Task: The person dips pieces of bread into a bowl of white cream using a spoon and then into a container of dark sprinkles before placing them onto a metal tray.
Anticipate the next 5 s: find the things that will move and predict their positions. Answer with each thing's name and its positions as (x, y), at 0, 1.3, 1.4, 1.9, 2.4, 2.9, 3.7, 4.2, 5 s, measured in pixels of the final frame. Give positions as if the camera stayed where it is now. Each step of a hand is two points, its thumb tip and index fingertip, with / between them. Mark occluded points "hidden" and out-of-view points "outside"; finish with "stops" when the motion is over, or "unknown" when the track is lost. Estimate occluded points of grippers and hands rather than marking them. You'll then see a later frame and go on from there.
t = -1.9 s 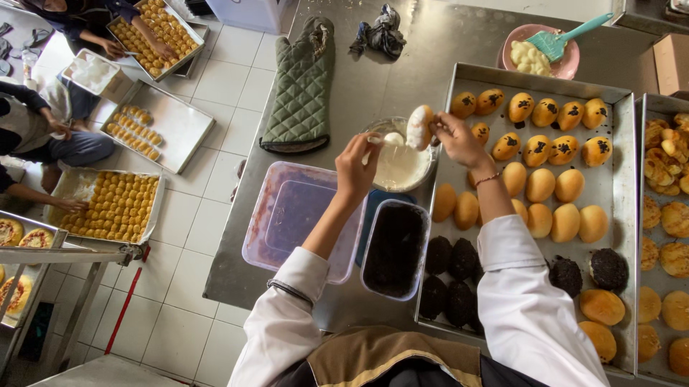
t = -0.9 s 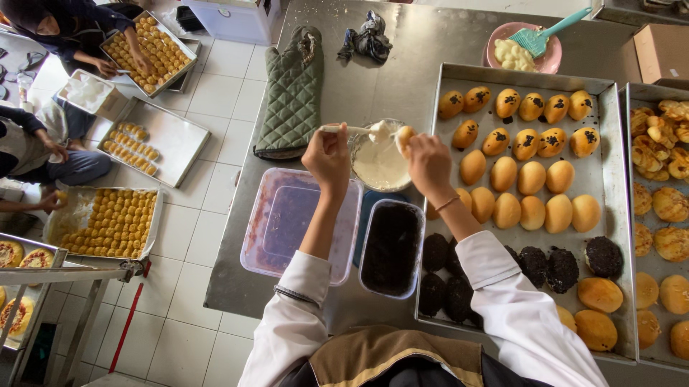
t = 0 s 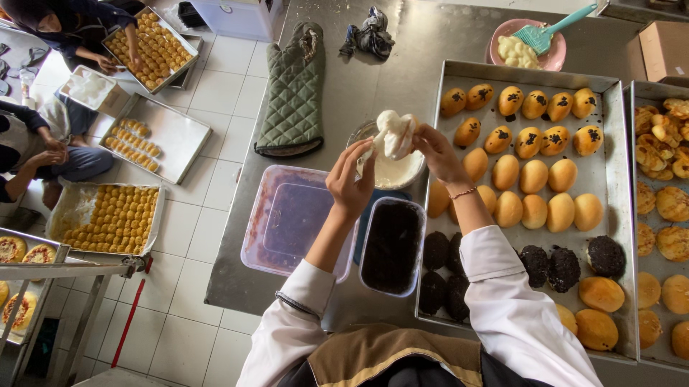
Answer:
oval bread roll: (401, 134) (408, 110) (410, 105) (416, 109) (400, 206) (380, 243) (384, 254) (387, 258) hidden
white plastic spoon: (375, 143) (373, 147) (375, 150) (373, 149) (362, 172) stops
left hand: (373, 152)/(368, 143) (371, 155)/(363, 147) (376, 157)/(368, 149) (373, 150)/(372, 139) (356, 248)/(343, 240) (384, 290)/(352, 259) (386, 295)/(348, 254) stops
right hand: (413, 140)/(404, 141) (418, 112)/(418, 116) (422, 109)/(420, 113) (426, 114)/(417, 100) (410, 204)/(409, 205) (378, 255)/(379, 248) (380, 255)/(380, 256) (388, 270)/(390, 273) (381, 256)/(388, 256)

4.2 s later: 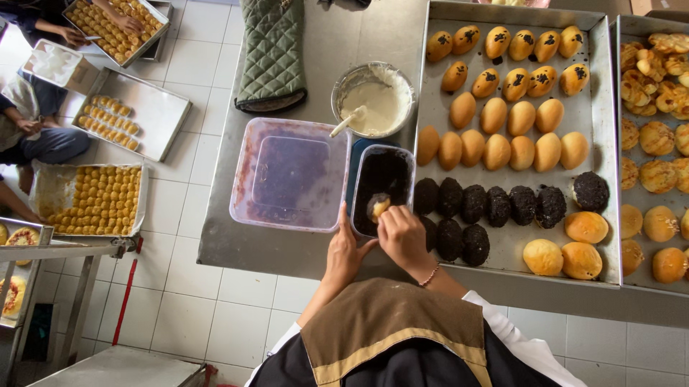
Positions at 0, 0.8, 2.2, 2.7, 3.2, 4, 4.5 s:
oval bread roll: (378, 207) hidden (438, 194) (487, 239) stops
round bread bun: (543, 257) (543, 257) (543, 257) (543, 257) (554, 253) (448, 166) (339, 109)
round bread bun: (580, 260) (580, 260) (580, 260) (580, 260) (581, 250) (551, 182) (377, 93)
left hand: (377, 243)/(337, 203) (377, 242)/(335, 204) (368, 237)/(337, 222) (413, 233)/(398, 206) (558, 254)/(556, 235) (460, 170)/(451, 153) (349, 108)/(337, 92)
right hand: (378, 215)/(381, 218) (371, 205)/(378, 206) (459, 200)/(452, 188) (509, 242)/(510, 240) (593, 248)/(606, 243) (551, 199)/(544, 172) (372, 117)/(369, 82)

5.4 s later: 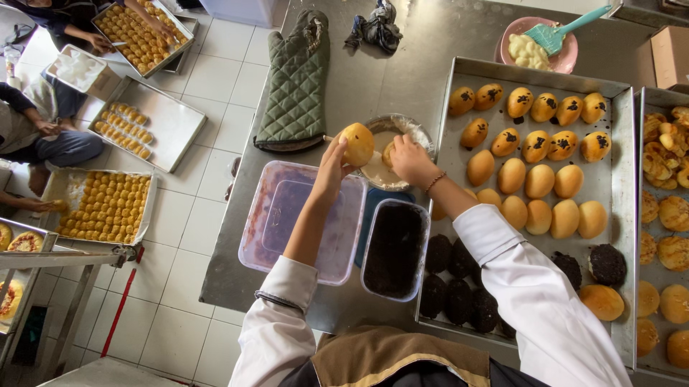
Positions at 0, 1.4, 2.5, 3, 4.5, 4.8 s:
round bread bun: (355, 144) (396, 138) (385, 131) (364, 134) (377, 139) (378, 148)
round bread bun: (391, 154) (419, 143) (423, 143) (388, 150) (413, 154) (417, 149)
left hand: (342, 138)/(352, 129) (397, 148)/(394, 134) (371, 134)/(384, 142) (348, 136)/(360, 136) (360, 133)/(373, 136) (368, 137)/(378, 141)
right hand: (394, 165)/(396, 155) (426, 148)/(424, 144) (424, 154)/(420, 149) (391, 157)/(390, 158) (420, 163)/(414, 155) (436, 155)/(426, 147)

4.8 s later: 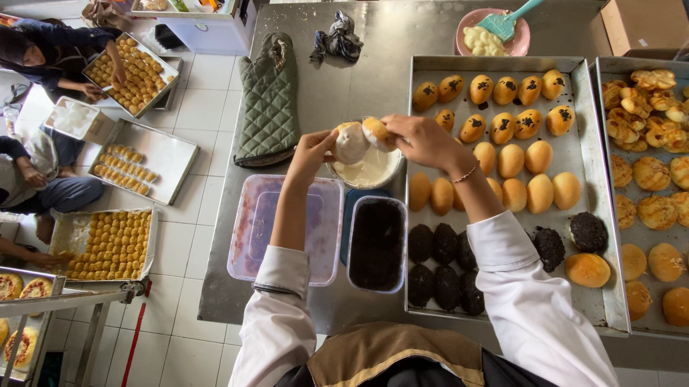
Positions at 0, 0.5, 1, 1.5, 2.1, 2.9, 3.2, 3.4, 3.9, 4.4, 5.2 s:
round bread bun: (349, 142) (339, 121) (345, 114) (356, 126) (358, 135) (344, 126) (343, 125) (339, 131) (334, 162) (335, 208) (339, 208)
round bread bun: (378, 133) (372, 142) (371, 140) (385, 127) (386, 117) (375, 133) (379, 147) (389, 143) (379, 211) (371, 231) (364, 265)
left hand: (334, 131)/(346, 135) (321, 121)/(333, 117) (336, 122)/(337, 114) (348, 131)/(346, 120) (342, 134)/(354, 140) (324, 128)/(338, 124) (324, 127)/(338, 125) (321, 131)/(334, 128) (314, 167)/(327, 159) (314, 214)/(328, 205) (317, 214)/(332, 205)
right hand: (397, 137)/(386, 131) (379, 153)/(376, 142) (380, 147)/(376, 142) (396, 134)/(390, 124) (393, 126)/(393, 126) (385, 143)/(385, 145) (389, 154)/(385, 144) (405, 146)/(397, 141) (393, 217)/(389, 219) (374, 247)/(370, 237) (368, 282)/(358, 268)

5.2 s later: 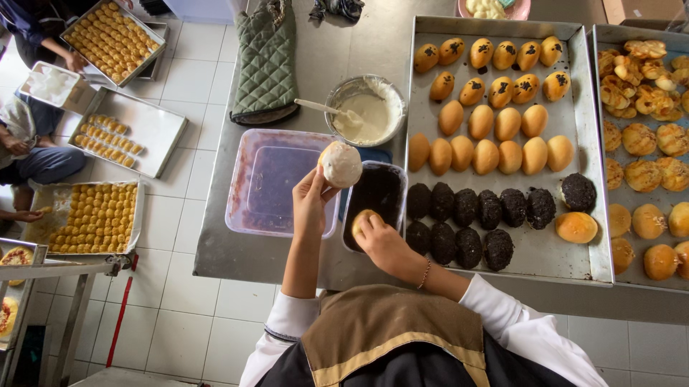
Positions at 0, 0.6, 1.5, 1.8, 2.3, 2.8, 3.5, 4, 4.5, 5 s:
round bread bun: (340, 164) (336, 162) (337, 165) (334, 165) (336, 166) (347, 185) (382, 224) (382, 224) (375, 223) (372, 228)
round bread bun: (364, 224) (375, 196) (365, 228) (407, 194) (369, 220) (397, 196) (582, 236) (549, 244) (545, 249) (545, 249)
left hand: (318, 169)/(333, 162) (314, 168)/(328, 159) (316, 170)/(329, 161) (314, 170)/(326, 161) (315, 171)/(327, 162) (332, 193)/(335, 184) (373, 241)/(384, 222) (354, 257)/(350, 256) (343, 245)/(348, 255) (352, 242)/(353, 256)
right hand: (367, 241)/(358, 227) (373, 210)/(378, 204) (379, 239)/(373, 235) (425, 193)/(414, 189) (376, 216)/(379, 221) (415, 194)/(407, 197) (606, 249)/(607, 243) (567, 239)/(571, 238) (363, 239)/(373, 228) (373, 243)/(370, 238)

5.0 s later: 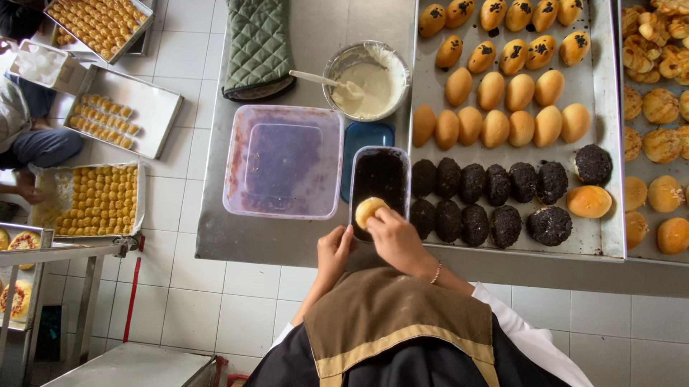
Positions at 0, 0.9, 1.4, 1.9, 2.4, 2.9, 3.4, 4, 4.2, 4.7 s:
round bread bun: (370, 213) (377, 213) (365, 211) (373, 211) (382, 199) (368, 217) (368, 204) (402, 178) (369, 212) (377, 200)
right hand: (372, 228)/(369, 223) (378, 234)/(376, 227) (362, 211)/(359, 209) (373, 225)/(370, 219) (395, 182)/(397, 190) (378, 219)/(371, 211) (372, 206)/(368, 204) (420, 167)/(418, 170) (378, 204)/(370, 199) (390, 190)/(387, 195)

